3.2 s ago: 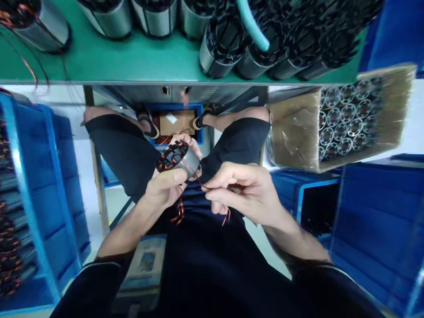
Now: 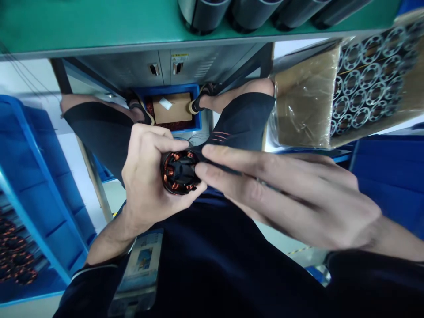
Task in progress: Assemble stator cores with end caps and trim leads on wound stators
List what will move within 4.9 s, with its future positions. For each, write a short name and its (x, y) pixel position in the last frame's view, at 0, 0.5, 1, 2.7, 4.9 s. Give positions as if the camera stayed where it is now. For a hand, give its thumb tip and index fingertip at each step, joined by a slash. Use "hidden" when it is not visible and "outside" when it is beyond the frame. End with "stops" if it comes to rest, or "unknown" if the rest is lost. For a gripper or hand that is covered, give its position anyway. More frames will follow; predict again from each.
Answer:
copper-wound stator: (181, 171) (181, 182) (176, 196) (203, 180) outside
left hand: (212, 175)/(198, 146) (221, 194)/(208, 154) (216, 189)/(203, 161) (212, 198)/(203, 169) unknown

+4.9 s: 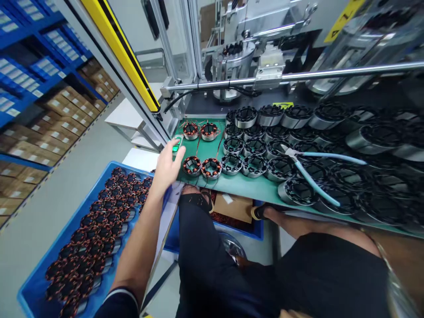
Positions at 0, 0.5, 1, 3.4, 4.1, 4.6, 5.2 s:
copper-wound stator: (191, 131) (187, 130) (180, 193) (261, 271) (255, 275) outside (266, 286)
left hand: (186, 148)/(183, 140) (195, 133)/(183, 125) (200, 191)/(175, 164) (267, 278)/(268, 256) (292, 310)/(273, 272) outside/(311, 273) outside/(276, 269)

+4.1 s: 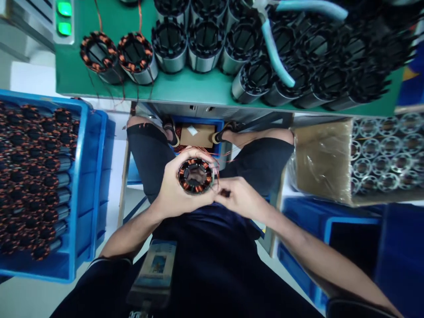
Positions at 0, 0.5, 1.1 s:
copper-wound stator: (195, 176) (217, 209) (200, 180)
left hand: (224, 190)/(212, 168) (233, 225)/(244, 156) (234, 204)/(211, 162)
right hand: (203, 193)/(215, 199) (231, 204)/(243, 196) (263, 208)/(244, 206)

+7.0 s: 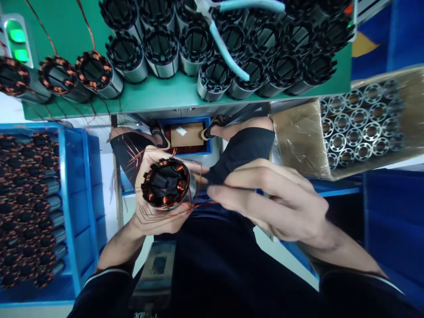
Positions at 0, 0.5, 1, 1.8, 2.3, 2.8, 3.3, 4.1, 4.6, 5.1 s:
copper-wound stator: (166, 184) (182, 176) (192, 179) (183, 164) (163, 159) (187, 161) (202, 201) (189, 188) (190, 191) (193, 186)
left hand: (201, 203)/(180, 165) (189, 175)/(185, 159) (218, 197)/(194, 155) (209, 180)/(192, 151) (184, 160)/(177, 150) (195, 171)/(195, 153) (220, 227)/(223, 166) (219, 206)/(199, 164) (219, 204)/(201, 171) (202, 181)/(200, 173)
right hand: (223, 198)/(210, 199) (218, 243)/(214, 218) (214, 180)/(220, 177) (203, 187)/(207, 175) (216, 201)/(217, 204) (194, 190)/(201, 190) (227, 188)/(221, 183) (225, 201)/(214, 203) (223, 199)/(220, 190) (223, 159)/(219, 147)

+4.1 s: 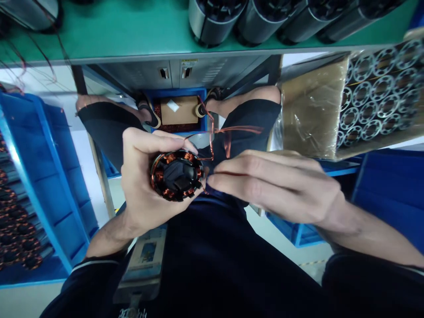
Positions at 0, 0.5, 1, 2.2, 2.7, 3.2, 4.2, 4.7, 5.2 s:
copper-wound stator: (176, 175) (178, 178) (184, 169) (215, 163) (212, 163) (212, 180) (140, 168) (151, 157) (175, 153)
cutting pliers with light blue handles: hidden hidden hidden hidden hidden hidden outside (347, 88) (282, 112)
left hand: (215, 196)/(189, 142) (216, 193)/(193, 151) (195, 163)/(192, 154) (183, 182)/(187, 172) (227, 185)/(230, 156) unknown
right hand: (225, 191)/(210, 191) (222, 188)/(218, 178) (222, 135)/(218, 119) (229, 167)/(238, 177) (263, 188)/(264, 160) (231, 178)/(253, 192) unknown

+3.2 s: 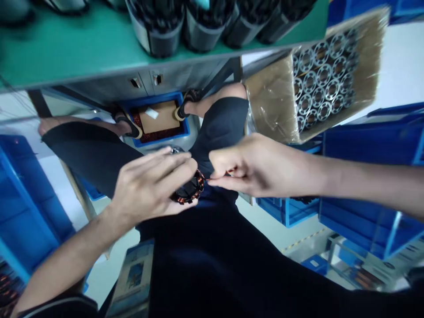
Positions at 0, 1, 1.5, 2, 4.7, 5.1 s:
copper-wound stator: (188, 185) (118, 186) (120, 176) (146, 167) (134, 160) (137, 171)
cutting pliers with light blue handles: hidden hidden (251, 77) (220, 115) (157, 138) (178, 152)

